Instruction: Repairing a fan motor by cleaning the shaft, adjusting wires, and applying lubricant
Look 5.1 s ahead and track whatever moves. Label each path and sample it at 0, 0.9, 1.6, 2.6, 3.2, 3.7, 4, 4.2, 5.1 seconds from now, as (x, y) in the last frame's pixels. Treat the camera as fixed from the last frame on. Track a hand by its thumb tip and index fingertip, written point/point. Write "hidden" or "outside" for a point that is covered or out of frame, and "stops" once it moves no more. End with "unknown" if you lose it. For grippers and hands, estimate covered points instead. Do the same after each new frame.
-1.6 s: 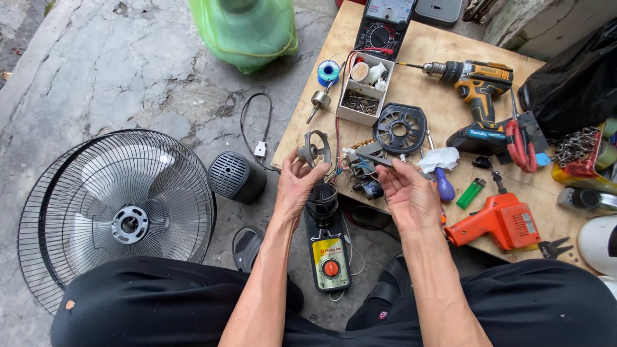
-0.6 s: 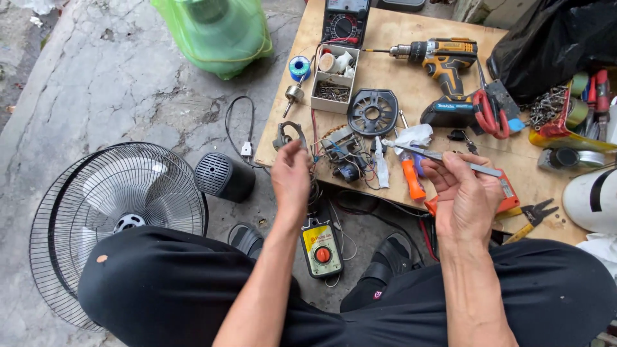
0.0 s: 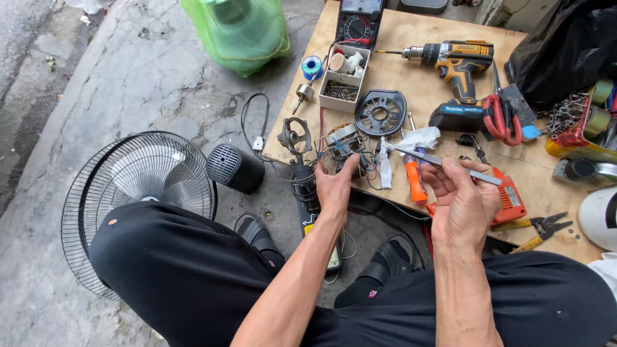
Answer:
metal tweezers: (443, 165) (450, 168) (438, 168) (431, 162) (406, 143) (420, 147) (419, 148) (414, 147) (414, 157)
motor stator with copper windings: (344, 144) (343, 139) (348, 144) (341, 137) (355, 152) (353, 161) (351, 165) stops
left hand: (362, 153)/(321, 159) (360, 129)/(329, 154) (341, 125)/(332, 152) (336, 132)/(323, 127) (345, 162)/(325, 147) (346, 169)/(325, 149) (346, 172)/(328, 151) stops
right hand: (446, 160)/(458, 164) (448, 163)/(461, 167) (437, 164)/(451, 166) (428, 157)/(442, 158) (401, 137)/(416, 139) (414, 142)/(428, 144) (412, 144)/(423, 145) (410, 144)/(418, 144) (408, 155)/(416, 153)

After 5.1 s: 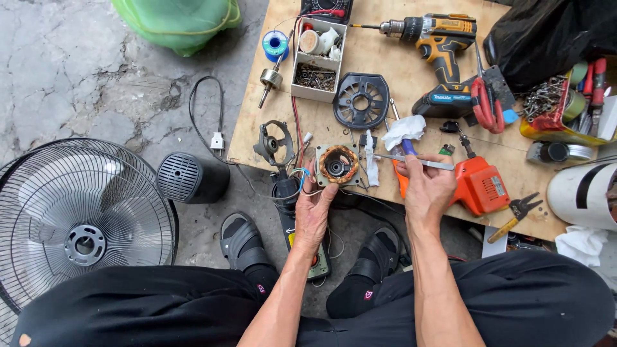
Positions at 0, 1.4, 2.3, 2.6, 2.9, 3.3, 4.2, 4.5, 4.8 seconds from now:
metal tweezers: (415, 161) (360, 170) (391, 169) (399, 176) (403, 177) (408, 169) (335, 92) (342, 88) (422, 112)
right hand: (409, 159)/(416, 157) (352, 168)/(354, 167) (387, 165)/(396, 162) (409, 176)/(414, 175) (414, 177)/(412, 177) (415, 170)/(422, 164) (331, 90)/(335, 86) (332, 89)/(337, 84) (421, 107)/(428, 104)

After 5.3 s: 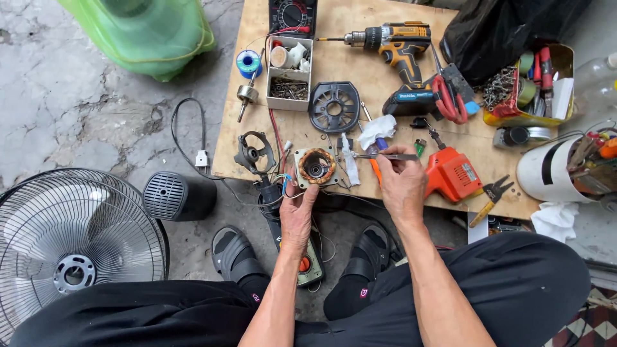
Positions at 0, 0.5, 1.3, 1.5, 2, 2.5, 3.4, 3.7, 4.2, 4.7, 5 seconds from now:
metal tweezers: (386, 156) (370, 162) (378, 171) (380, 178) (405, 189) (421, 200) (382, 226) (376, 224) (381, 217) (374, 222) (370, 223)
small strip of white tissue: (351, 167) (351, 167) (346, 178) (345, 182) (352, 190) (351, 214) (325, 208) stops
left hand: (316, 187)/(291, 164) (317, 186)/(293, 164) (341, 196)/(284, 164) (337, 193)/(277, 160) (333, 207)/(292, 194) (367, 228)/(358, 194) (324, 204)/(325, 197) (314, 203)/(326, 195) (329, 207)/(319, 194) (324, 209)/(314, 189) (322, 210)/(309, 188)
right hand: (379, 159)/(386, 153) (366, 165)/(370, 159) (373, 171)/(379, 169) (375, 177)/(382, 175) (391, 186)/(405, 183) (408, 198)/(425, 191) (373, 227)/(382, 222) (366, 224)/(375, 219) (373, 214)/(383, 211) (363, 225)/(371, 219) (360, 225)/(368, 220)

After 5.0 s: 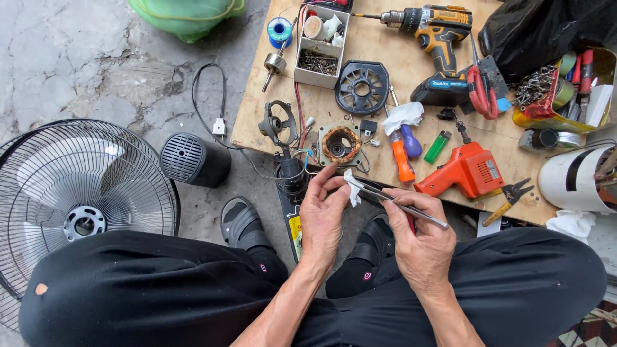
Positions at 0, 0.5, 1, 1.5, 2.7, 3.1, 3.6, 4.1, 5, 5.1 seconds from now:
metal tweezers: (400, 204) (370, 141) (356, 139) (352, 138) (348, 136) (350, 137) (347, 142) (343, 148) (374, 119) (370, 126)
small strip of white tissue: (353, 186) (343, 148) (336, 147) (334, 145) (332, 146) (331, 146) (330, 146) (330, 142) (332, 137) (334, 141)
left hand: (348, 188)/(335, 165) (352, 162)/(314, 118) (350, 163)/(323, 127) (349, 164)/(323, 128) (347, 160)/(323, 125) (346, 161)/(322, 125) (344, 161)/(322, 127) (343, 161)/(322, 126) (350, 160)/(322, 127) (350, 160)/(323, 126)
right hand: (388, 205)/(398, 201) (360, 142)/(364, 136) (348, 140)/(348, 138) (343, 139)/(343, 138) (342, 138)/(342, 135) (343, 138)/(343, 136) (341, 144)/(340, 143) (340, 147)/(335, 149) (360, 120)/(365, 120) (358, 129)/(360, 129)

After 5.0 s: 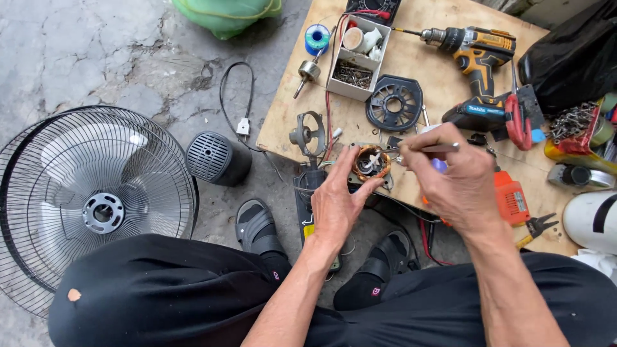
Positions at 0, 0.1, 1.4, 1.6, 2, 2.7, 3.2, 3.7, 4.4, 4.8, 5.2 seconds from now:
metal tweezers: (420, 149) (413, 154) (390, 163) (386, 164) (386, 163) (400, 162) (397, 161) (397, 161) (389, 164) stops
right hand: (405, 148)/(411, 150) (399, 155)/(402, 155) (377, 167)/(382, 158) (374, 166)/(376, 162) (374, 163)/(375, 161) (382, 165)/(386, 159) (381, 162)/(386, 158) (381, 163)/(383, 159) (373, 165)/(376, 161) stops

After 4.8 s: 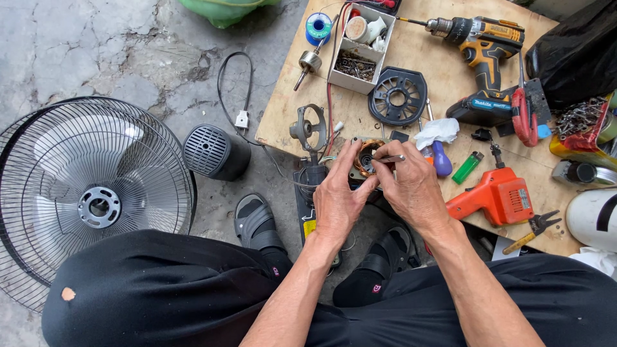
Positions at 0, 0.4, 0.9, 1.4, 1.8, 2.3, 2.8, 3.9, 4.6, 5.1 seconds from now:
metal tweezers: (388, 159) (392, 157) (396, 158) (416, 151) (403, 159) (396, 158) (393, 157) (400, 158) (393, 157) (400, 158)
right hand: (375, 161)/(377, 159) (377, 157)/(379, 157) (382, 156)/(384, 157) (395, 147)/(399, 146) (385, 159)/(389, 157) (380, 158)/(384, 157) (378, 156)/(380, 156) (383, 156)/(388, 156) (377, 159)/(381, 155) (384, 155)/(387, 157)

